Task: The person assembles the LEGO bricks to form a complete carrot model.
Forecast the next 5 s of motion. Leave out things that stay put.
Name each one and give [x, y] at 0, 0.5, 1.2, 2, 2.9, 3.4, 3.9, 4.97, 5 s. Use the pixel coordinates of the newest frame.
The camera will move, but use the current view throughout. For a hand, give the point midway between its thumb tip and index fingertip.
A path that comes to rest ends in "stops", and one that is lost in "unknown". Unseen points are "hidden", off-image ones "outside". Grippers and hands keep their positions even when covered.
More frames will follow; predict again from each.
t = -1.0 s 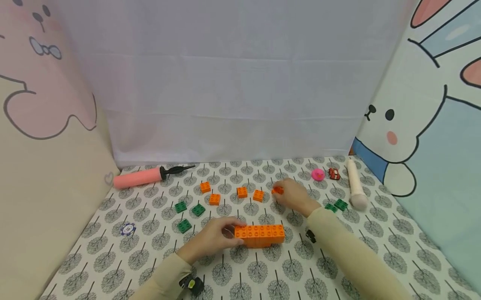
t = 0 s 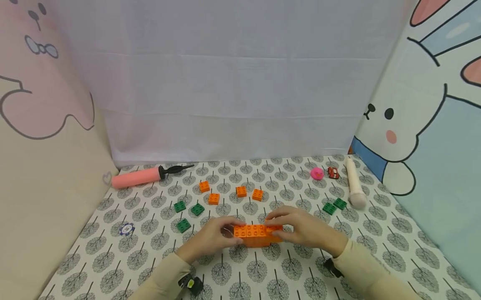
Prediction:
small orange brick: [214, 198] [214, 198] [214, 198] [214, 198] [214, 198] [231, 202] [256, 226] stops
left hand: [244, 234] [244, 234] [244, 234] [244, 234] [216, 199] [233, 203] [257, 226] stops

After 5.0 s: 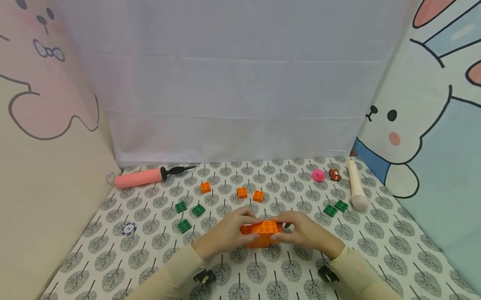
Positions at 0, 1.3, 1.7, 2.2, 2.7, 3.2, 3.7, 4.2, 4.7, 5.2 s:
small orange brick: [205, 187] [205, 187] [205, 187] [206, 189] [205, 189] [216, 193] [240, 224] [243, 229] stops
left hand: [260, 228] [260, 229] [242, 207] [211, 188] [206, 190] [218, 193] [241, 225] [245, 231] stops

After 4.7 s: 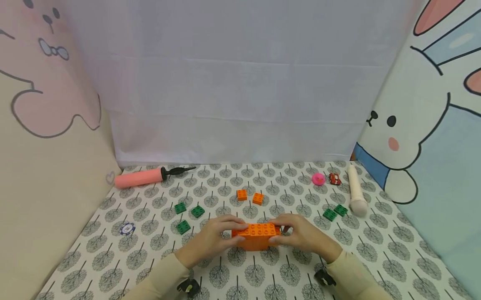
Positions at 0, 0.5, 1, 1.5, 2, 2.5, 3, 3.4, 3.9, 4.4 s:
small orange brick: [258, 198] [258, 198] [258, 198] [258, 198] [258, 198] [257, 198] [259, 198] [263, 218] [264, 226] [263, 226]
right hand: [266, 231] [266, 231] [266, 231] [266, 232] [268, 213] [255, 199] [256, 199] [262, 218] [263, 227] [263, 227]

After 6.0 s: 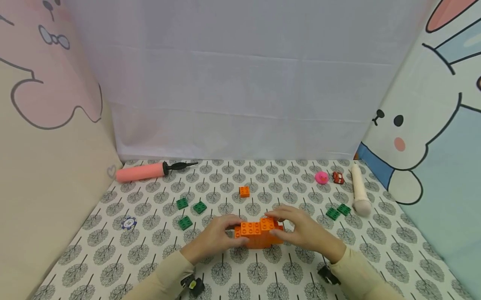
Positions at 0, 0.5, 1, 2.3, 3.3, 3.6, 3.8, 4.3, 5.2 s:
small orange brick: [244, 192] [244, 192] [244, 192] [247, 199] [254, 225] stops
left hand: [248, 235] [248, 233] [243, 199] [246, 199] [253, 225] [253, 225] [254, 225] [253, 225] [236, 225]

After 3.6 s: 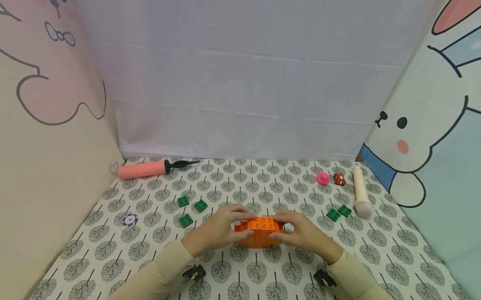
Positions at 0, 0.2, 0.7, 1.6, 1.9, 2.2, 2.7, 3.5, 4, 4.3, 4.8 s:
green square plate: [186, 220] [186, 220] [186, 220] [186, 220] [186, 220] [186, 221] [185, 220] [233, 218] [247, 223] stops
left hand: [253, 224] [254, 224] [253, 225] [236, 224] [194, 218] [186, 221] [185, 222] [230, 219] [246, 225] stops

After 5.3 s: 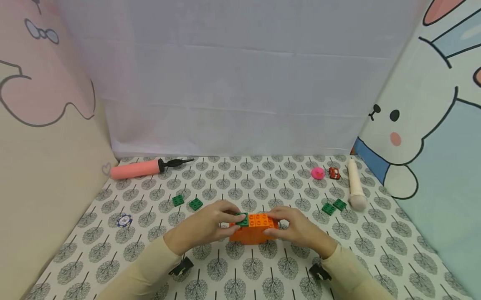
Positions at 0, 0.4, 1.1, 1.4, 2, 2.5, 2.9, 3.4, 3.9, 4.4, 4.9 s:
green square plate: [196, 204] [196, 204] [195, 204] [195, 204] [196, 205] [227, 202] [251, 215] [256, 221] stops
left hand: [241, 225] [240, 224] [200, 201] [197, 204] [199, 205] [228, 203] [251, 215] [256, 220] stops

